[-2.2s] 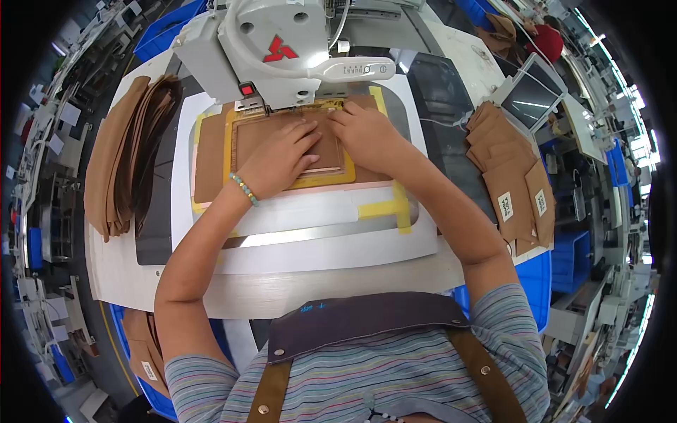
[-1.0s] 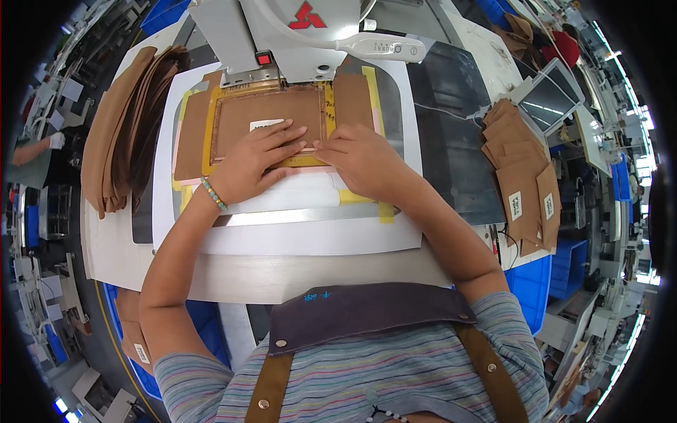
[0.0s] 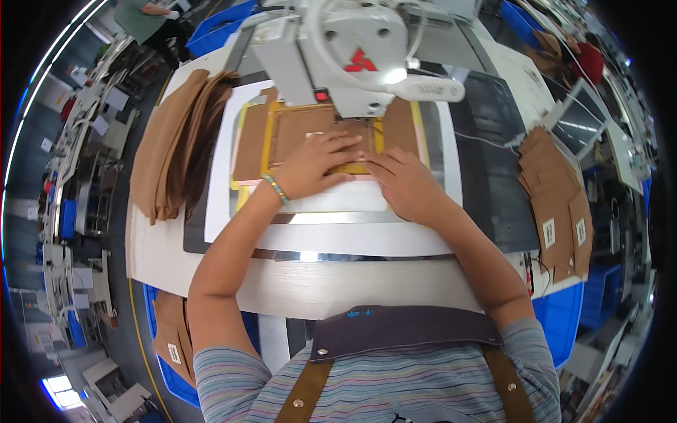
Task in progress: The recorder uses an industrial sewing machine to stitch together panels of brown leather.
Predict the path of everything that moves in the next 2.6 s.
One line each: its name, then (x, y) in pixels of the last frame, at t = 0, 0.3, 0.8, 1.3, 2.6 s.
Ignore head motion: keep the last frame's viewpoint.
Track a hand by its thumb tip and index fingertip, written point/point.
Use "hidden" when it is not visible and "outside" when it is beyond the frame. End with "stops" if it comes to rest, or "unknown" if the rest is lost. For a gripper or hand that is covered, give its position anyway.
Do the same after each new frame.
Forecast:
brown leather panel with labelled pocket: (323, 132) (325, 130) (323, 119) (322, 119) (375, 118)
yellow-framed sewing template: (323, 172) (329, 158) (331, 144) (328, 142) (412, 139)
left hand: (348, 179)/(362, 155) (344, 161)/(358, 139) (339, 137)/(346, 124) (251, 122)/(244, 107) (285, 100)/(291, 101)
right hand: (385, 187)/(368, 167) (383, 175)/(375, 163) (388, 170)/(381, 164) (394, 167)/(386, 159) (394, 170)/(398, 161)

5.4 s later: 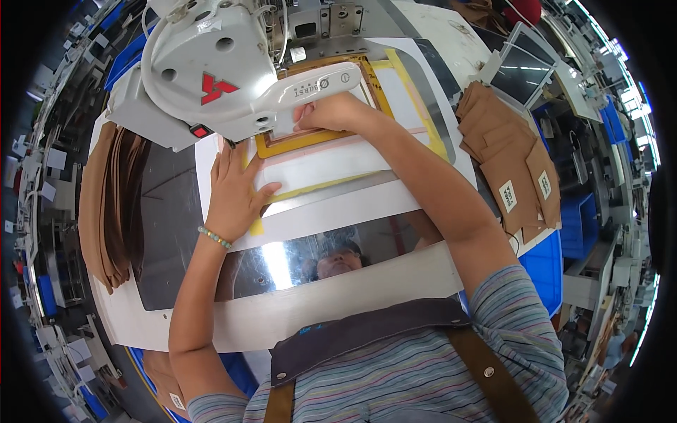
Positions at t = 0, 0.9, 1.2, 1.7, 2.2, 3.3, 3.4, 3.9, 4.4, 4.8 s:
long brown leather panel: (95, 203) (95, 203) (95, 203) (95, 203) (95, 203) (95, 203) (95, 203) (96, 205) (95, 179) (67, 178)
right hand: (297, 130)/(303, 124) (365, 109)/(362, 106) (371, 112)/(364, 111) (324, 94)/(320, 100) (339, 104)/(320, 95) (372, 102)/(373, 105) (361, 91)/(356, 91) (364, 92)/(351, 92) (365, 89)/(353, 90) (368, 85)/(356, 85)

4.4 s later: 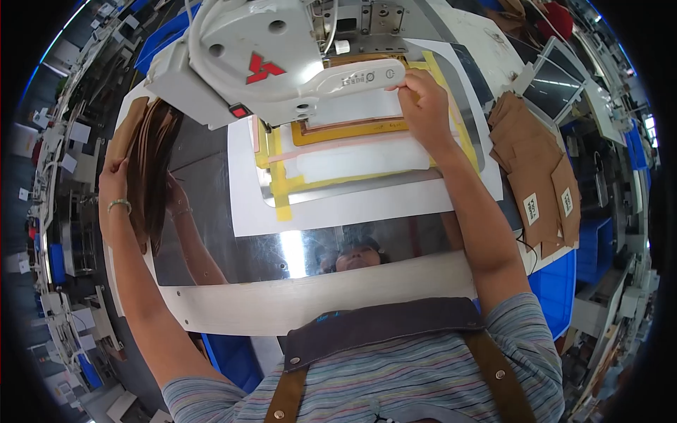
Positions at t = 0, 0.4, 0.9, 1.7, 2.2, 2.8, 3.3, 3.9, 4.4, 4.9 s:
long brown leather panel: (120, 153) (92, 149) (208, 173) (256, 144) (360, 104) stops
brown pocket piece with white label: (537, 201) (537, 201) (537, 201) (537, 201) (537, 201) (537, 201) (537, 201) (537, 201) (538, 197) (499, 122)
left hand: (122, 161)/(121, 161) (85, 150)/(84, 149) (229, 207)/(239, 186) (188, 206)/(195, 188) (263, 163)/(276, 140) (273, 175)/(273, 147) (272, 171)/(268, 145) (273, 175)/(268, 155) (255, 171)/(259, 150) (258, 156)/(258, 136)
right hand: (403, 88)/(391, 88) (406, 84)/(395, 83) (302, 182)/(289, 174) (349, 154)/(349, 155) (451, 142)/(448, 127) (441, 149)/(446, 129) (449, 147)/(453, 124) (446, 149)/(447, 129) (537, 168)/(541, 161) (508, 140)/(507, 136)

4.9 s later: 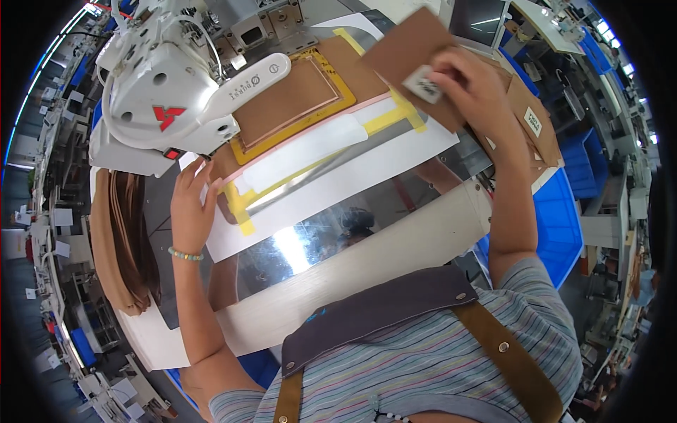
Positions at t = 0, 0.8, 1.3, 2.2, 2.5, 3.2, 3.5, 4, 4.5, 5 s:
long brown leather panel: (288, 104) (289, 94) (287, 92) (287, 92) (288, 93) (295, 129) (304, 138) (300, 138) (296, 139) (286, 147)
brown pocket piece with white label: (420, 66) (280, 98) (279, 99) (279, 99) (279, 100) (288, 127) (293, 137) (297, 138) (293, 139) (282, 147)
yellow-framed sewing template: (299, 127) (299, 127) (299, 127) (299, 127) (299, 127) (306, 157) (316, 172) (312, 175) (310, 176) (299, 182)
left hand: (213, 184)/(207, 167) (229, 141)/(236, 122) (229, 134)/(233, 115) (216, 133)/(230, 113) (217, 135)/(228, 112) (191, 165)/(194, 154) (210, 181)/(214, 169) (261, 186)/(263, 162) (270, 183)/(267, 155) (280, 174)/(279, 145)
right hand: (438, 80)/(436, 77) (270, 124)/(256, 127) (269, 132)/(248, 141) (265, 133)/(246, 143) (266, 132)/(250, 141) (268, 129)/(251, 135) (269, 140)/(257, 147) (349, 120)/(330, 106) (343, 119)/(333, 110) (334, 123)/(319, 110)

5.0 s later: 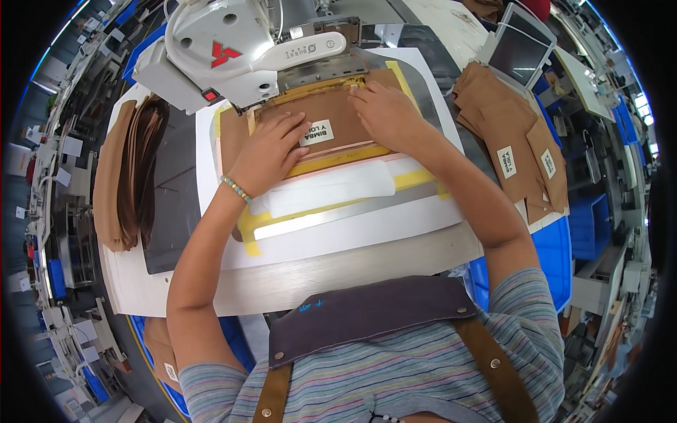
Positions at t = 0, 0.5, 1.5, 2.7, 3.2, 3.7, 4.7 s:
long brown leather panel: (314, 127) (290, 134) (246, 151) (237, 143) (237, 131) (236, 114) (245, 113)
brown pocket piece with white label: (310, 126) (287, 132) (241, 147) (232, 142) (231, 128) (231, 113) (240, 113)
yellow-framed sewing template: (317, 162) (295, 169) (251, 181) (249, 176) (246, 159) (243, 137) (243, 136)
left hand: (302, 150)/(308, 123) (302, 148)/(308, 125) (261, 155)/(269, 133) (269, 178)/(279, 152) (266, 154)/(275, 135) (262, 129)/(270, 114) (179, 146)/(174, 135)
right hand: (364, 117)/(353, 102) (337, 119)/(332, 112) (307, 135)/(300, 119) (306, 172)/(287, 161) (304, 161)/(286, 145) (311, 133)/(302, 126) (313, 153)/(296, 153)

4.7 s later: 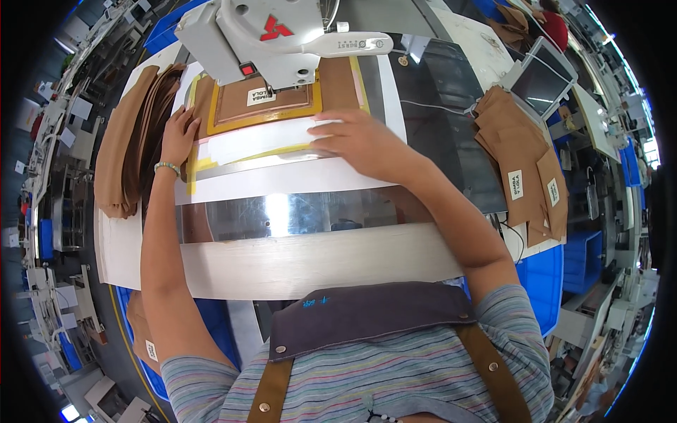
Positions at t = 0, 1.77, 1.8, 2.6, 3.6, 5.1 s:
long brown leather panel: (270, 97) (271, 105) (271, 105) (121, 189) (155, 341) (146, 327)
brown pocket piece with white label: (264, 96) (278, 99) (278, 99) (122, 183) (152, 347) (148, 335)
yellow-framed sewing template: (267, 118) (349, 105) stops
left hand: (195, 121)/(191, 109) (126, 167)/(127, 165) (140, 166)/(140, 163) (99, 159)/(93, 163) (158, 312)/(140, 312) (295, 137)/(289, 116)
right hand: (335, 147)/(318, 145) (333, 138)/(333, 126) (333, 141)/(331, 128) (339, 132)/(337, 121) (340, 135)/(336, 116) (339, 97)/(348, 97)

